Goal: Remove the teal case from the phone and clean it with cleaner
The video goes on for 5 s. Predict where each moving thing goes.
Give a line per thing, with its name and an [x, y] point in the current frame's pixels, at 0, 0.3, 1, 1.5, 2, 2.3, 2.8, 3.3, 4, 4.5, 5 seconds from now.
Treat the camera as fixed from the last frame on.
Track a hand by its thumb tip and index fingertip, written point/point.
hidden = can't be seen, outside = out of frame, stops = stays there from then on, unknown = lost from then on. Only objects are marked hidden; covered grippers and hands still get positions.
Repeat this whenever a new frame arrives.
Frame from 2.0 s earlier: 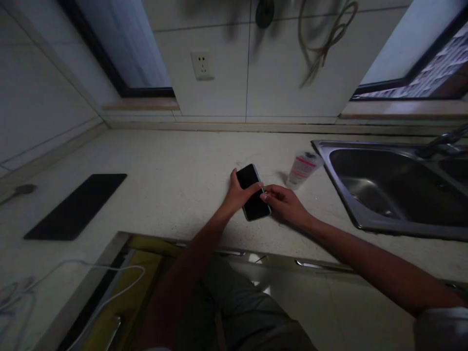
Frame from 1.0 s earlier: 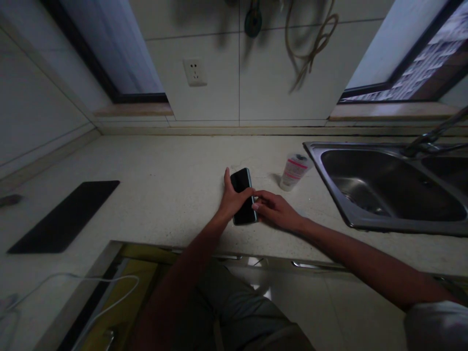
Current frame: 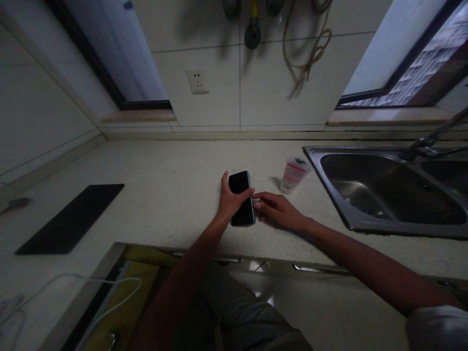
white smartphone with black screen: [242, 198] [243, 194] [242, 196] [244, 197] [245, 195] [244, 195] [246, 196] [243, 197] [243, 191] [245, 184] [245, 184]
teal phone case: [245, 198] [246, 193] [245, 195] [245, 196] [247, 194] [246, 195] [248, 195] [247, 195] [246, 190] [248, 183] [249, 183]
left hand: [254, 189]/[227, 171] [248, 182]/[223, 171] [239, 177]/[232, 178] [238, 176]/[232, 178] [239, 176]/[235, 177] [239, 175]/[237, 177] [241, 175]/[237, 176] [237, 173]/[241, 187] [242, 175]/[234, 176] [261, 190]/[242, 179] [265, 202]/[244, 181]
right hand: [256, 206]/[250, 201] [254, 216]/[249, 213] [257, 220]/[254, 214] [259, 219]/[259, 213] [262, 220]/[257, 212] [257, 223]/[258, 214] [259, 223]/[255, 208] [258, 225]/[259, 220] [255, 216]/[254, 207] [262, 214]/[255, 205] [265, 214]/[259, 209]

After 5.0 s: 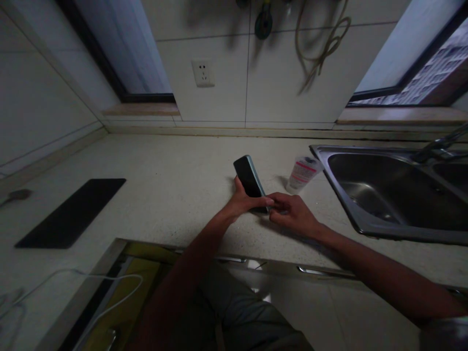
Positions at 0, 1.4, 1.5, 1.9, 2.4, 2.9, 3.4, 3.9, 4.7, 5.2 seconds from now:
white smartphone with black screen: [251, 182] [246, 185] [245, 186] [248, 189] [248, 190] [237, 181] [234, 181] [225, 186] stops
teal phone case: [254, 181] [248, 182] [248, 182] [250, 182] [271, 173] [266, 178] [262, 189] [259, 191] stops
left hand: [272, 201]/[249, 179] [258, 203]/[257, 181] [256, 203]/[257, 187] [258, 206]/[263, 191] [248, 209]/[262, 186] [242, 182]/[247, 176] [242, 187]/[229, 168] [237, 189]/[220, 175] [241, 191]/[226, 172] [239, 190]/[223, 178]
right hand: [271, 214]/[264, 209] [263, 208]/[254, 193] [262, 207]/[254, 193] [266, 207]/[256, 204] [286, 190]/[274, 180] [286, 177]/[282, 171] [277, 187]/[277, 178] [276, 192]/[274, 180] [274, 196]/[272, 183] [273, 197]/[271, 184]

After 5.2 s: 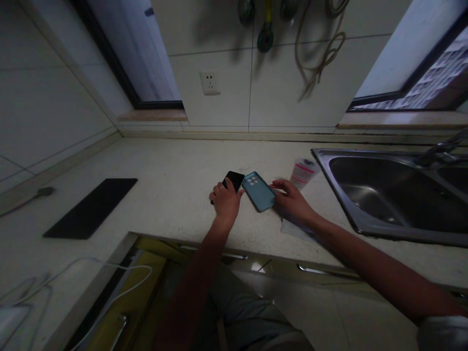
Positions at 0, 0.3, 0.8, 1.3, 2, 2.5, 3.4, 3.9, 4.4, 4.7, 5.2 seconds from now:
clear cleaner tube with pink label: [303, 175] [303, 175] [303, 175] [303, 175] [303, 175] [303, 175] [299, 176] [288, 181] [289, 182] [289, 182] [286, 186]
small white wipe: [296, 228] [296, 228] [296, 228] [293, 225] [277, 212] [266, 203] [266, 205] [262, 203] [254, 212] stops
left hand: [242, 190]/[227, 179] [237, 190]/[224, 181] [235, 190]/[223, 183] [236, 187]/[228, 177] [269, 209]/[274, 196] [264, 196]/[268, 188] [263, 197]/[269, 192] [262, 190]/[267, 188] [262, 188]/[265, 189] [264, 191]/[266, 189] [264, 193]/[267, 190]
right hand: [274, 197]/[273, 185] [273, 203]/[269, 190] [270, 208]/[263, 202] [289, 228]/[273, 220] [270, 206]/[264, 206] [334, 171]/[343, 153] [290, 180]/[298, 165] [280, 186]/[286, 172] [281, 188]/[285, 175] [281, 189]/[285, 176] [277, 193]/[282, 179]

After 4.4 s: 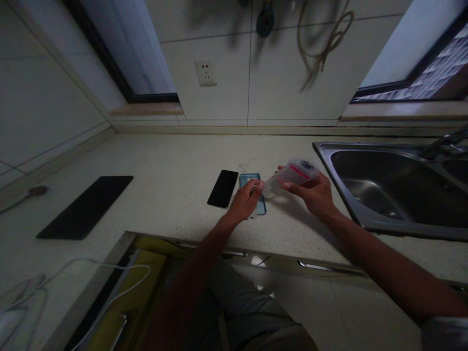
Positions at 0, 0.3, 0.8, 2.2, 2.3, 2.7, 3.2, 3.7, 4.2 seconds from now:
clear cleaner tube with pink label: [290, 178] [290, 178] [288, 183] [284, 184] [284, 184] [283, 185] [283, 185] [279, 193] [288, 179]
small white wipe: [254, 210] [254, 211] [254, 213] [255, 216] [255, 216] [255, 217] [255, 217] [254, 220] [255, 215]
left hand: [262, 185]/[265, 185] [264, 187]/[266, 185] [264, 189]/[267, 186] [263, 192]/[267, 187] [263, 192]/[267, 187] [263, 193]/[267, 188] [263, 193]/[268, 189] [261, 199]/[268, 193] [258, 193]/[266, 186]
right hand: [282, 185]/[286, 171] [281, 186]/[286, 171] [278, 189]/[282, 174] [277, 193]/[283, 176] [277, 193]/[283, 176] [277, 194]/[282, 177] [276, 194]/[281, 178] [273, 202]/[270, 186] [281, 185]/[288, 171]

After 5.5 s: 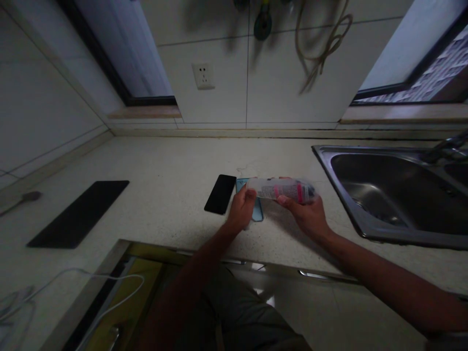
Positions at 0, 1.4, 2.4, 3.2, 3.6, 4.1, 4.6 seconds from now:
clear cleaner tube with pink label: [283, 190] [323, 166] [316, 174] [307, 177] [307, 176] [306, 177] [315, 179]
small white wipe: [246, 223] [255, 208] [256, 205] [255, 201] [255, 200] [257, 202] [258, 204]
left hand: [251, 186]/[257, 191] [259, 189]/[256, 184] [267, 195]/[263, 191] [259, 190]/[258, 190] [261, 191]/[259, 191] [265, 201]/[262, 191] [268, 194]/[267, 194]
right hand: [277, 199]/[280, 183] [320, 172]/[325, 161] [311, 179]/[317, 167] [308, 180]/[312, 172] [307, 180]/[312, 174] [304, 181]/[309, 174] [308, 186]/[317, 170]

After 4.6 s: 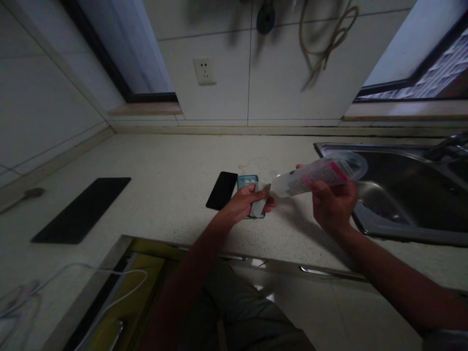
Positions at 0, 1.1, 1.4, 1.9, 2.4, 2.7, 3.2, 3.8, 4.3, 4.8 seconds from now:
clear cleaner tube with pink label: [318, 175] [313, 192] [291, 196] [295, 191] [292, 193] [285, 195] [306, 172] [303, 170] [295, 176] [295, 178]
left hand: [270, 191]/[269, 191] [261, 183]/[265, 189] [258, 182]/[269, 188] [256, 183]/[273, 186] [256, 183]/[271, 186] [256, 183]/[270, 186] [253, 182]/[263, 183] stops
right hand: [311, 182]/[321, 166] [298, 207]/[320, 182] [282, 210]/[291, 189] [285, 204]/[295, 183] [283, 206]/[290, 183] [281, 205]/[286, 187] [307, 177]/[307, 170] [308, 170]/[307, 169] [291, 183]/[297, 171] [288, 185]/[294, 174]

